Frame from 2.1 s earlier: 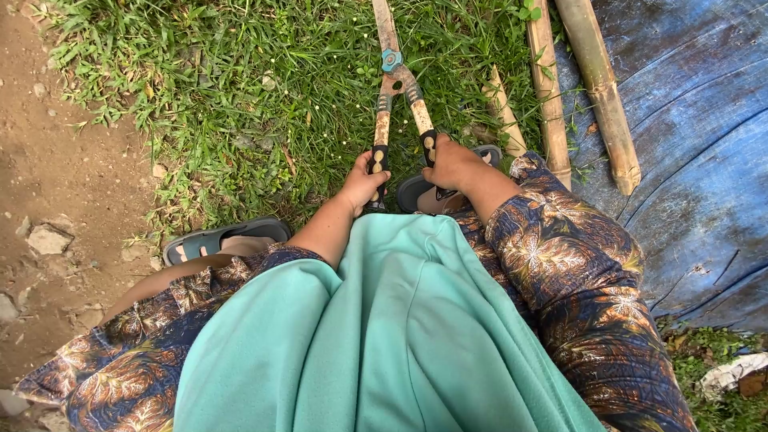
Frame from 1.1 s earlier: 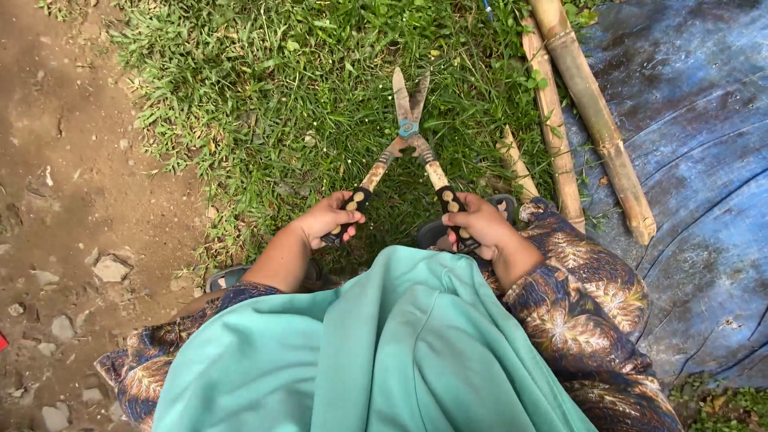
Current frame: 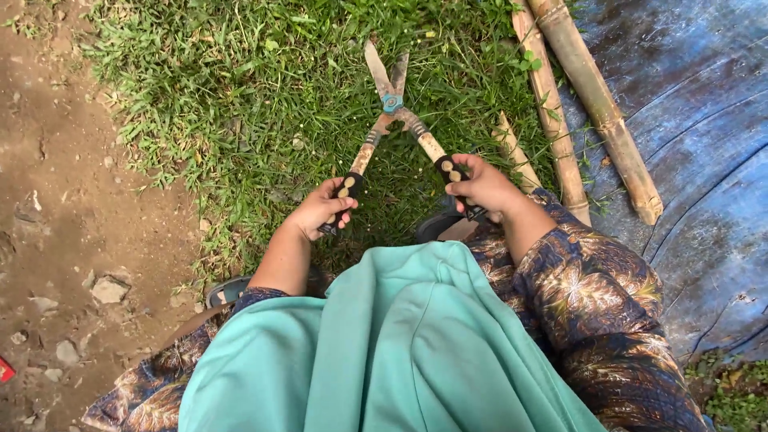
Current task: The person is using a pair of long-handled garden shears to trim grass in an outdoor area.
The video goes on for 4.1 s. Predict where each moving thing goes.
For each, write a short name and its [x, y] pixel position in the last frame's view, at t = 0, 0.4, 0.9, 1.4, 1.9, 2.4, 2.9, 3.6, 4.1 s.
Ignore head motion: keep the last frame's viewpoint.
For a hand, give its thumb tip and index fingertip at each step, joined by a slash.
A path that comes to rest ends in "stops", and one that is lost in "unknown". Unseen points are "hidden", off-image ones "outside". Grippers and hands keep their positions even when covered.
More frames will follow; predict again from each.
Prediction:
left hand: [353, 201]/[348, 183] [376, 204]/[370, 189] [383, 208]/[375, 195] [375, 209]/[369, 194] [384, 209]/[375, 196] stops
right hand: [449, 189]/[455, 161] [423, 204]/[436, 174] [424, 203]/[437, 175] [429, 197]/[440, 171] [423, 201]/[437, 176] [422, 206]/[438, 178] [420, 212]/[439, 178] stops

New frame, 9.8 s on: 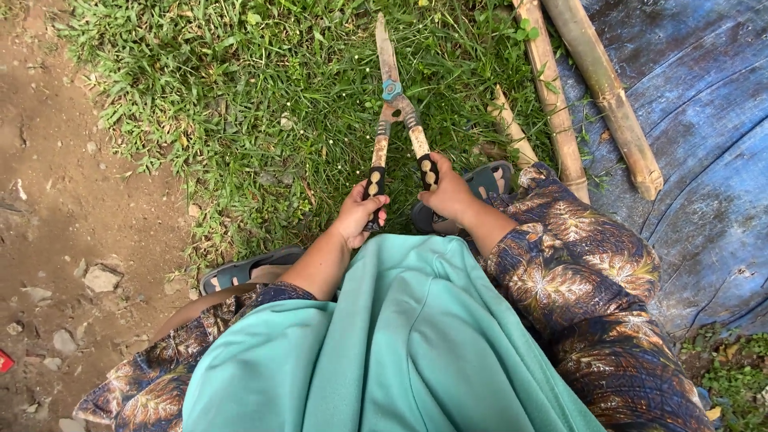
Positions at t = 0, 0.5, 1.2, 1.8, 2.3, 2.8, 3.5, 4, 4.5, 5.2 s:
long-handled garden shears: [396, 109] [391, 113] [394, 113] [395, 112] [390, 102] [387, 99] [383, 99] [390, 106] stops
left hand: [383, 199]/[379, 183] [379, 199]/[373, 184] [381, 199]/[374, 183] [381, 197]/[373, 182] [352, 196]/[347, 173] [359, 191]/[351, 171] [357, 185]/[350, 168] [378, 190]/[371, 177] [380, 193]/[373, 180] [382, 195]/[375, 182]
right hand: [419, 195]/[434, 156] [418, 197]/[428, 156] [424, 192]/[434, 152] [424, 188]/[435, 167] [455, 177]/[453, 160] [445, 172]/[446, 153] [428, 176]/[433, 154] [419, 185]/[430, 166] stops

